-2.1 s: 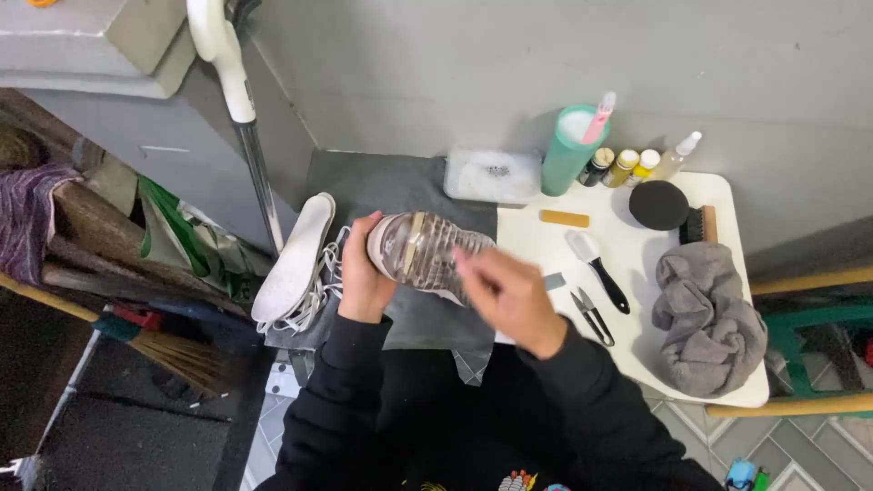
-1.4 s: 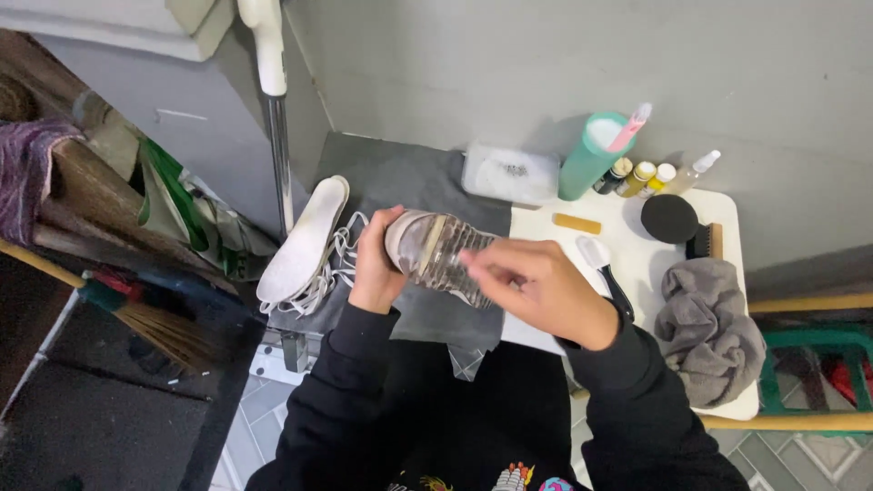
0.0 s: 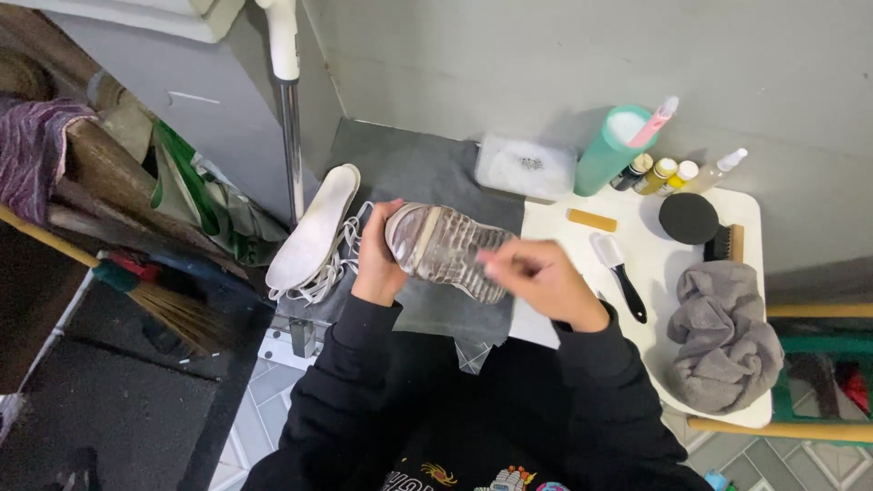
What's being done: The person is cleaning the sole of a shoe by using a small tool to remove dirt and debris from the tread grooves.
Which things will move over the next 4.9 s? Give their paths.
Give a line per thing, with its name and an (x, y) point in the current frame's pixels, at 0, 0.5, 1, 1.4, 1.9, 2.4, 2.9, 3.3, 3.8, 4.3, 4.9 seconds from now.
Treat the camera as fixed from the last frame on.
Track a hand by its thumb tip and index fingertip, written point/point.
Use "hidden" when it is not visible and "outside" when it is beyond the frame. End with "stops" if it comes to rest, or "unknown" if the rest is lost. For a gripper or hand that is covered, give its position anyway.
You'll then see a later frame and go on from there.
beige sneaker with brown treaded sole: (446, 251) (446, 259) (447, 283) (442, 299) (437, 307) (438, 293) stops
small clear gray toothbrush: (484, 258) (473, 277) (467, 308) (448, 328) (470, 330) (514, 305) (477, 330) (459, 330) (478, 311) (499, 292) (443, 311)
left hand: (402, 203)/(409, 205) (401, 215)/(406, 219) (384, 254)/(400, 265) (375, 287)/(384, 282) (371, 281)/(404, 281) (365, 276)/(381, 283) (366, 271)/(387, 273) stops
right hand: (482, 268)/(483, 278) (475, 289)/(474, 290) (470, 334)/(463, 333) (451, 351)/(448, 344) (471, 348)/(470, 356) (517, 318)/(508, 325) (480, 346)/(476, 354) (462, 350)/(462, 356) (479, 326)/(474, 328) (502, 300)/(494, 301) (440, 327)/(434, 333)

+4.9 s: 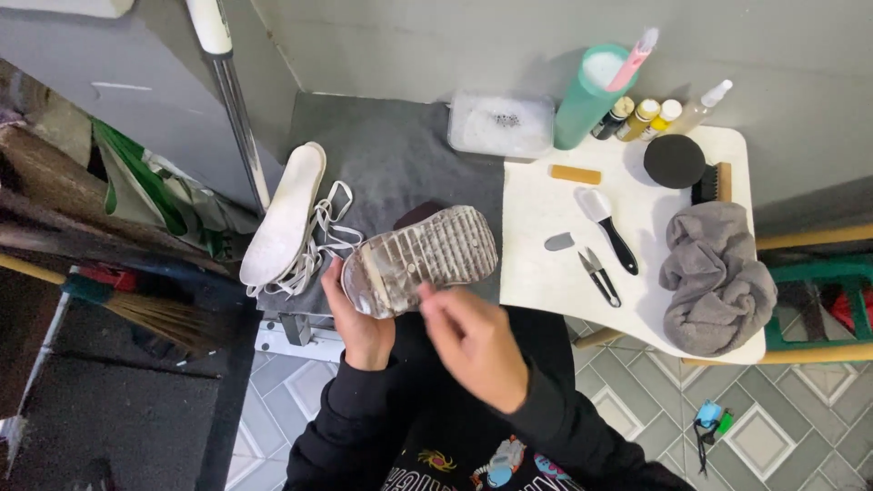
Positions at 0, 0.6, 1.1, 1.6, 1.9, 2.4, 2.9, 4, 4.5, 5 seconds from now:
beige sneaker with brown treaded sole: (419, 262) (418, 258) (414, 252) (415, 256) (413, 258) (407, 259) (403, 259) (423, 248) (431, 244) (430, 244)
small clear gray toothbrush: (424, 289) (431, 285) (443, 292) (445, 311) (477, 297) (512, 277) (485, 275) (510, 270) (512, 272) (518, 267)
left hand: (339, 261)/(364, 257) (340, 256)/(362, 249) (331, 254)/(357, 238) (332, 256)/(357, 239) (330, 259)/(356, 241) (321, 262)/(349, 242) (326, 262)/(348, 251) (337, 249)/(360, 227) (339, 238)/(365, 222) (342, 242)/(360, 230)
right hand: (422, 307)/(417, 313) (436, 298)/(434, 307) (448, 306)/(448, 313) (453, 324)/(454, 328) (480, 311)/(477, 315) (519, 293)/(513, 299) (490, 287)/(481, 286) (518, 285)/(510, 284) (519, 287)/(510, 290) (524, 285)/(517, 280)

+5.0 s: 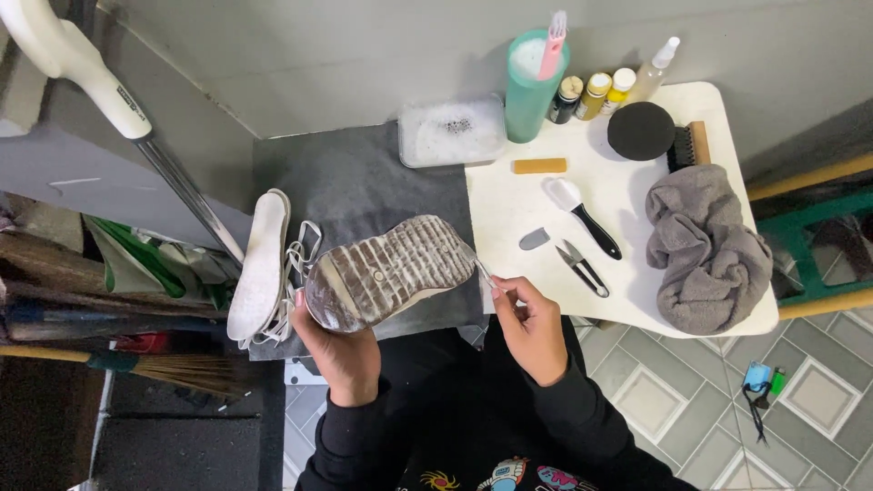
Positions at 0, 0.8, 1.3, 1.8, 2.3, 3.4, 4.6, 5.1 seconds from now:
beige sneaker with brown treaded sole: (390, 273) (388, 272) (367, 276) (379, 278) (393, 290) (392, 297) (394, 298) (395, 289)
small clear gray toothbrush: (488, 277) (447, 288) (406, 322) (491, 277) (471, 280) (466, 282) (478, 315) (469, 274)
left hand: (298, 291)/(317, 273) (302, 292)/(329, 268) (297, 302)/(331, 270) (298, 310)/(335, 269) (308, 322)/(347, 284) (318, 320)/(348, 294) (306, 310)/(338, 286) (311, 303)/(348, 281)
right hand: (497, 294)/(489, 290) (455, 304)/(443, 308) (416, 339)/(413, 332) (500, 293)/(495, 298) (472, 292)/(463, 296) (469, 298)/(464, 291) (484, 329)/(481, 324) (469, 295)/(470, 296)

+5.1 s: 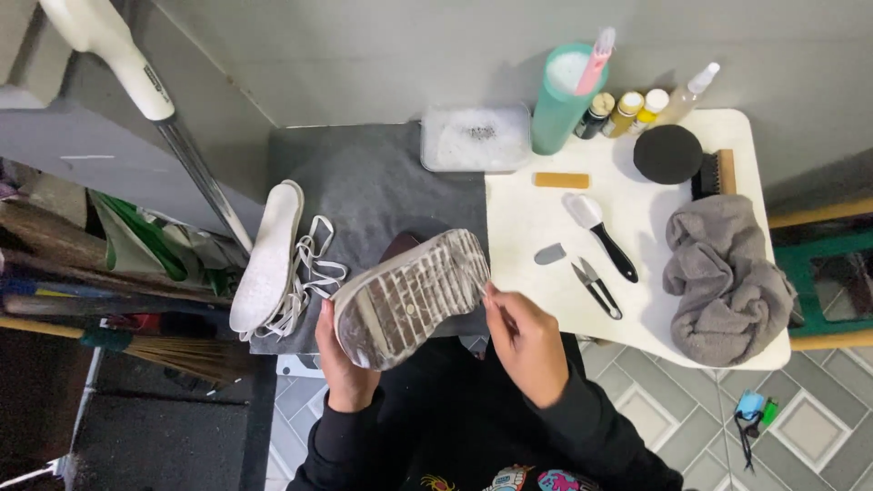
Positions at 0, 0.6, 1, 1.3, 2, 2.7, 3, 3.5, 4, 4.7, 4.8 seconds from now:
beige sneaker with brown treaded sole: (409, 296) (409, 301) (410, 303) (406, 299) (391, 299) (390, 288) (394, 283) (392, 278) (397, 273) stops
small clear gray toothbrush: (486, 286) (489, 272) (494, 320) (496, 307) (499, 323) (497, 312) (494, 285) (494, 309) (491, 261) (492, 272) (494, 281)
left hand: (324, 303)/(362, 283) (324, 301)/(363, 281) (327, 305)/(358, 298) (320, 299)/(351, 290) (291, 307)/(318, 293) (314, 287)/(340, 278) (313, 272)/(339, 273) (302, 265)/(330, 279) (311, 262)/(334, 268) (321, 268)/(328, 258) (319, 264)/(328, 249)
right hand: (485, 309)/(485, 309) (488, 290)/(493, 304) (498, 339)/(497, 337) (499, 326)/(495, 318) (504, 340)/(502, 343) (500, 334)/(498, 329) (496, 297)/(491, 307) (499, 325)/(498, 335) (496, 275)/(493, 285) (492, 289)/(489, 291) (492, 299)/(491, 307)

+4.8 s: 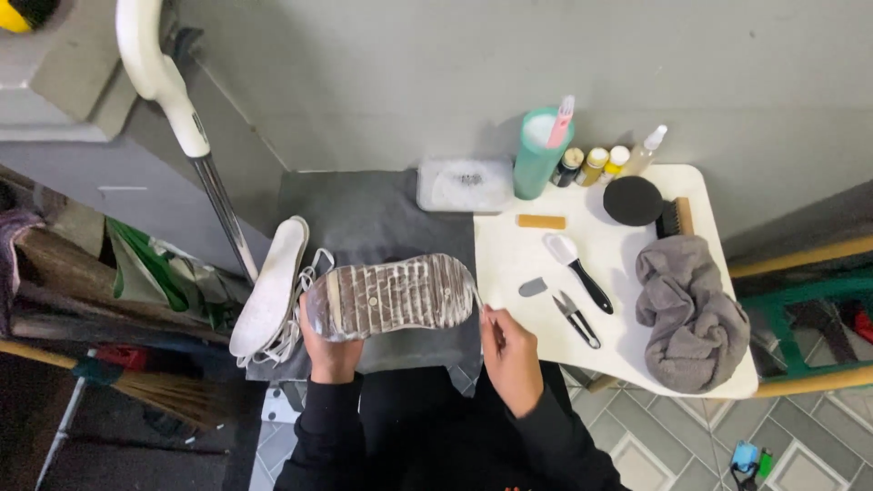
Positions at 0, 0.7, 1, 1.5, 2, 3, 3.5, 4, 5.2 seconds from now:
small clear gray toothbrush: (482, 306) (483, 321) (482, 295) (482, 332) (474, 289) (469, 326) (462, 285) (468, 344) (449, 315)
left hand: (321, 290)/(329, 277) (316, 286)/(334, 304) (319, 282)/(337, 289) (326, 296)/(327, 291) (316, 284)/(342, 281) (311, 281)/(333, 290) (321, 277)/(341, 287) (319, 283)/(340, 283) (325, 280)/(341, 273)
right hand: (480, 321)/(479, 330) (487, 336)/(486, 350) (484, 305)/(480, 317) (485, 351)/(481, 346) (478, 303)/(476, 311) (471, 339)/(469, 343) (465, 298)/(462, 303) (472, 360)/(470, 360) (449, 332)/(449, 334)

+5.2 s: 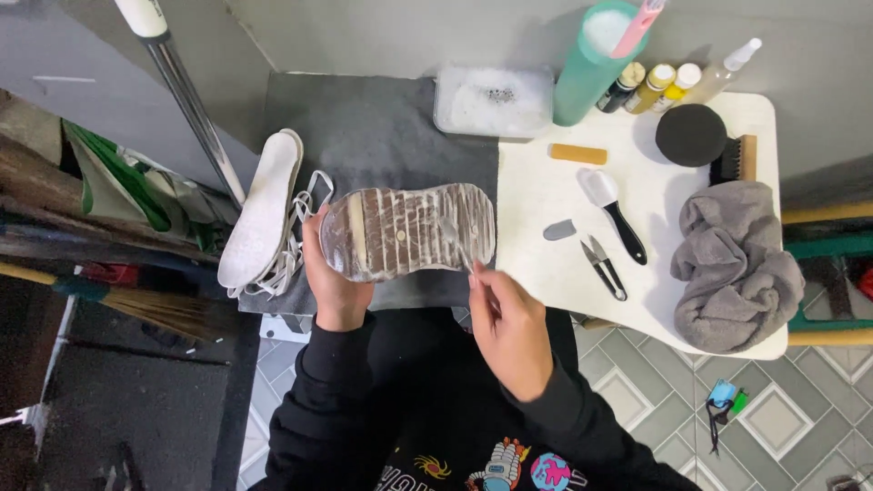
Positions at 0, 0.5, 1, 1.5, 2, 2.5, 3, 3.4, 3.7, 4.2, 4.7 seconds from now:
small clear gray toothbrush: (472, 263) (467, 284) (471, 268) (477, 245) (493, 252) (491, 273) (484, 272) (475, 273) (474, 248) (478, 250) (466, 281)
left hand: (327, 209)/(345, 203) (329, 208)/(349, 224) (324, 210)/(346, 211) (328, 213)/(348, 216) (326, 215)/(344, 219) (317, 211)/(340, 220) (323, 206)/(347, 220) (325, 208)/(346, 220) (331, 207)/(355, 221) (332, 208)/(352, 218) (326, 217)/(346, 215)
right hand: (470, 283)/(470, 283) (469, 303)/(469, 306) (472, 285)/(472, 289) (476, 260)/(476, 264) (492, 269)/(488, 274) (489, 287)/(486, 291) (487, 288)/(485, 293) (475, 291)/(474, 291) (474, 264)/(471, 266) (475, 265)/(472, 264) (467, 304)/(468, 303)

